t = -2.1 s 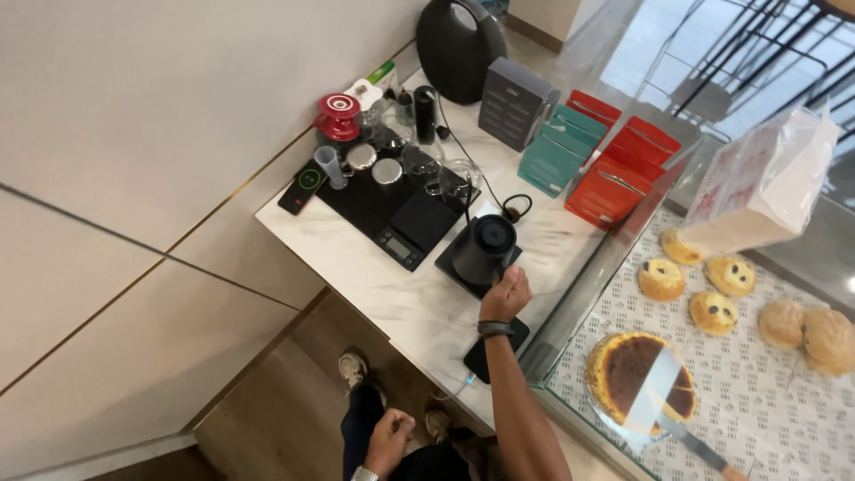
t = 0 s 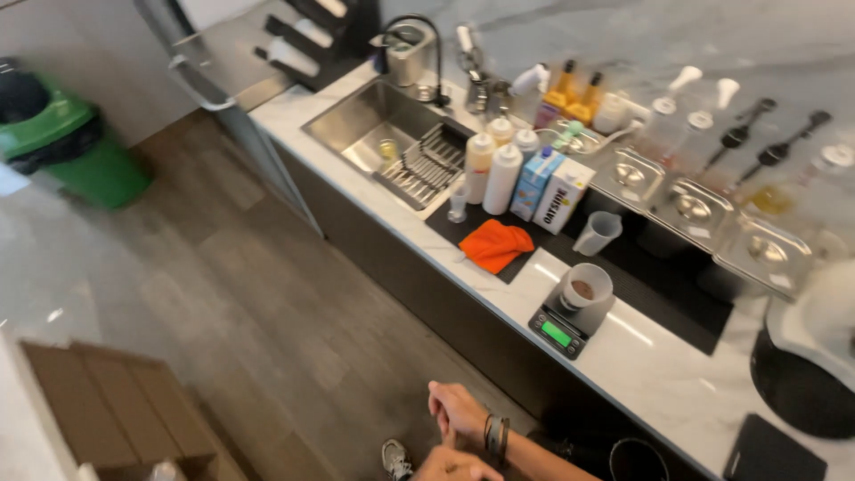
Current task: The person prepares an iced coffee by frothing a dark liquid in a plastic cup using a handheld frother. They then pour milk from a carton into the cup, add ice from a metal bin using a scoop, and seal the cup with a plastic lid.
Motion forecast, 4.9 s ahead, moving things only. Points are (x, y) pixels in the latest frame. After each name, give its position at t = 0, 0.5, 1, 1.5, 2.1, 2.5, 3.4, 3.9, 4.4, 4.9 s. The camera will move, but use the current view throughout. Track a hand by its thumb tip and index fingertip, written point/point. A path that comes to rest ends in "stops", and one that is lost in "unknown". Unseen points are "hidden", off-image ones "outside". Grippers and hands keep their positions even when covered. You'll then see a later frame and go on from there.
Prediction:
clear plastic cup of dark liquid: (584, 289) (584, 289) (586, 276) (484, 166) (408, 141) (408, 145) (425, 135) (497, 204) (529, 280) (540, 279)
white handheld frother: (529, 80) (529, 80) (529, 80) (529, 80) (547, 90) (533, 57) outside (574, 145) (583, 256) (589, 267)
left hand: (470, 440)/(489, 450) (529, 322)/(529, 296) (585, 295)/(588, 256) (494, 179)/(492, 148) (419, 155)/(409, 127) (417, 155)/(410, 134) (431, 146)/(435, 124) (499, 217)/(510, 190) (532, 297)/(536, 265) (541, 292)/(548, 259)
right hand: (430, 386)/(437, 410) (567, 350)/(572, 359) (603, 349)/(600, 365) (572, 95)/(566, 105) (527, 84)/(537, 94) (524, 27)/(534, 37) outside (552, 143)/(586, 130) (558, 240)/(574, 247) (569, 247)/(582, 254)

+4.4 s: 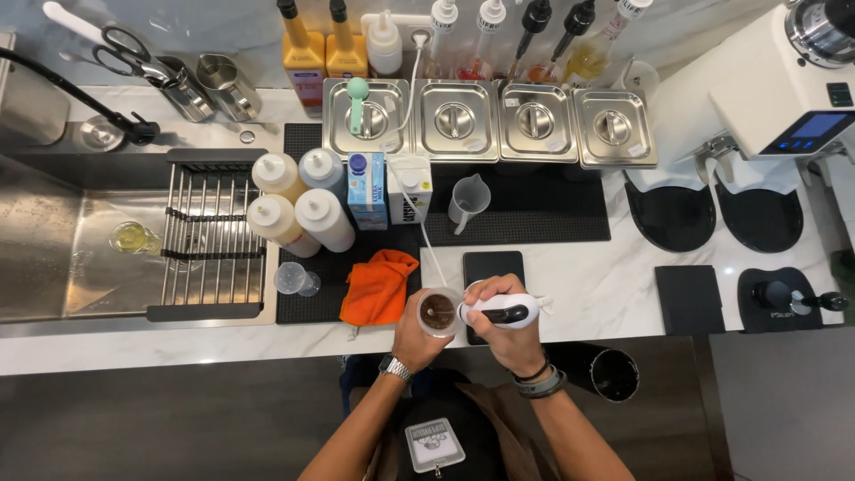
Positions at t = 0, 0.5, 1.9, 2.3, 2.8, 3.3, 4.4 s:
left hand: (456, 329)/(433, 289) (460, 317)/(439, 274) (441, 277)/(442, 274) (442, 275)/(443, 273) (424, 292)/(429, 274) (429, 279)/(432, 273) (424, 280)/(424, 274)
right hand: (463, 311)/(484, 304) (472, 295)/(489, 291) (485, 294)/(503, 289) (485, 299)/(504, 292) (472, 291)/(490, 285) (464, 291)/(481, 285) (461, 291)/(480, 286)

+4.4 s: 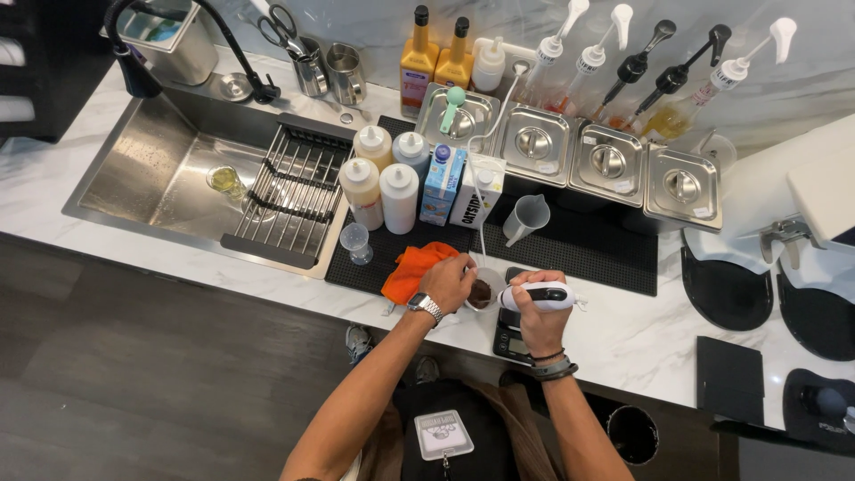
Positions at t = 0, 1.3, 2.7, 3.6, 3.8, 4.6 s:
left hand: (473, 272)/(473, 268) (476, 272)/(475, 270) (470, 272)/(470, 264) (470, 275)/(475, 269) (468, 270)/(471, 262) (484, 311)/(488, 255)

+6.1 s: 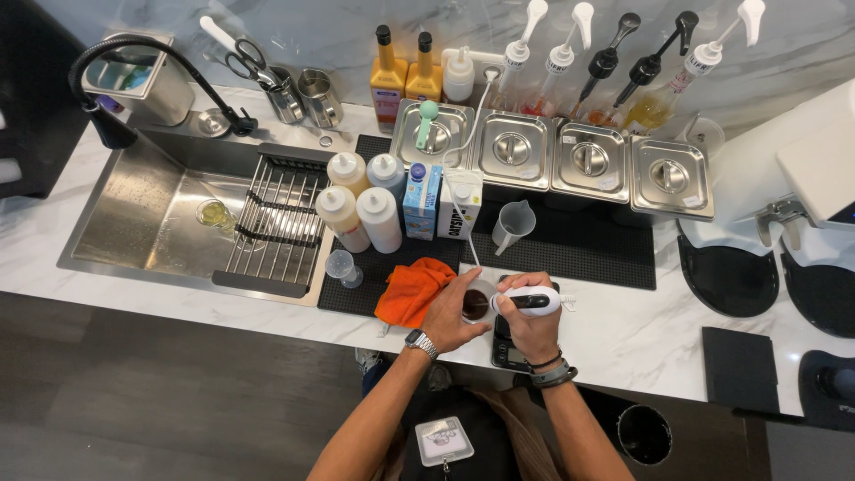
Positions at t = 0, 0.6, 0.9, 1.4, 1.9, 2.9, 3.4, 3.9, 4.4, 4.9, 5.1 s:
clear plastic cup of dark liquid: (477, 302) (477, 302) (476, 303) (475, 303) (473, 301) (226, 239) (158, 234) (165, 221) (171, 225) stops
white handheld frother: (528, 302) (528, 300) (530, 302) (549, 313) (582, 307) outside (331, 37) (325, 27) (330, 27) stops
left hand: (490, 327)/(481, 266) (489, 328)/(480, 270) (488, 329)/(480, 272) (488, 329)/(480, 274) (485, 326)/(473, 264) (251, 263)/(198, 189) (178, 257)/(142, 193) (180, 242)/(158, 179) (186, 246)/(164, 182) stops
right hand: (495, 292)/(513, 290) (496, 292)/(514, 289) (497, 292)/(515, 290) (519, 329)/(548, 286) (579, 332)/(604, 260) outside (311, 41)/(314, 46) (306, 25)/(314, 23) (310, 25)/(317, 23) (313, 29)/(319, 27) (313, 28)/(318, 31)

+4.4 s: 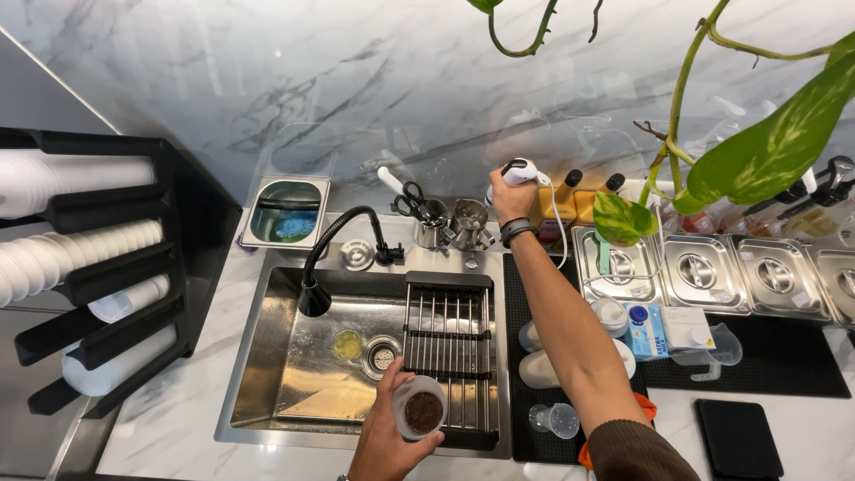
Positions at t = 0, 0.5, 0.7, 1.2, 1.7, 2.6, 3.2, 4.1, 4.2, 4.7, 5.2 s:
clear plastic cup of dark liquid: (419, 409) (418, 411) (419, 413) (421, 409) (420, 411) (393, 425) (411, 411) (402, 421) (402, 420) (415, 411) (446, 424)
white handheld frother: (518, 172) (517, 173) (517, 174) (512, 158) (517, 156) (399, 296) (525, 246) (517, 184) stops
left hand: (443, 433)/(398, 357) (441, 437)/(396, 360) (443, 438)/(398, 361) (443, 435)/(399, 359) (442, 439)/(398, 361) (415, 448)/(365, 379) (431, 439)/(388, 368) (426, 449)/(377, 380) (425, 448)/(378, 379) (437, 438)/(397, 367) (473, 445)/(450, 373)
right hand: (495, 171)/(506, 170) (496, 173)/(505, 172) (494, 172)/(500, 174) (483, 147)/(510, 151) (488, 143)/(519, 141) (378, 301)/(383, 296) (509, 227)/(536, 217) (503, 165)/(514, 178) (502, 167)/(509, 183) (491, 191)/(513, 203) (507, 384)/(491, 374)

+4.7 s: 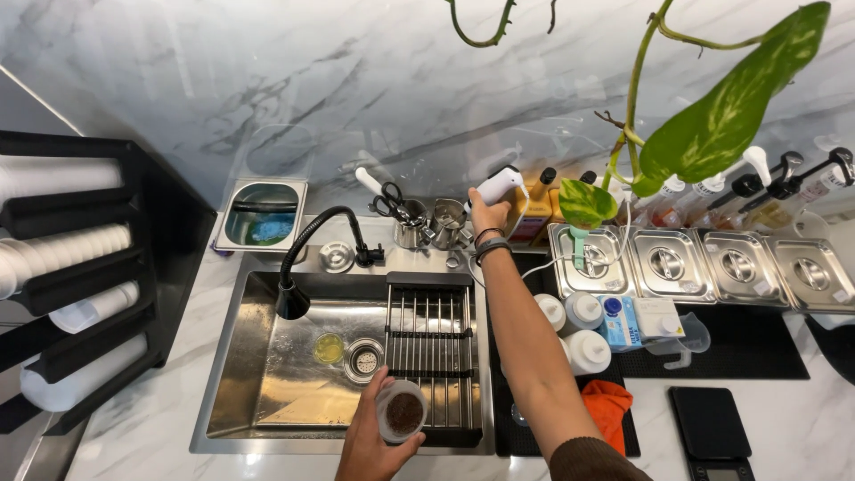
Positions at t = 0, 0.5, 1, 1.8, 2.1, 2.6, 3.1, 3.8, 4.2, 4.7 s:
clear plastic cup of dark liquid: (401, 412) (429, 424) (576, 466) (573, 427) (600, 434) stops
orange cloth: (608, 412) (608, 412) (603, 422) (660, 442) stops
blue milk carton: (620, 322) (620, 322) (620, 322) (620, 322) (606, 339) (745, 456) outside outside outside outside
blue carton cap: (612, 306) (612, 306) (612, 306) (612, 306) (650, 342) (737, 425) (739, 459) outside outside (547, 473)
left hand: (424, 437)/(382, 368) (459, 442)/(435, 371) outside/(632, 430) (628, 463)/(606, 405) outside/(641, 438) outside outside outside outside (562, 477)/(543, 462)
right hand: (471, 192)/(493, 204) (492, 377)/(476, 367) (602, 435)/(603, 394) (659, 390)/(654, 353) (602, 351)/(598, 279) outside/(741, 396) outside outside outside outside

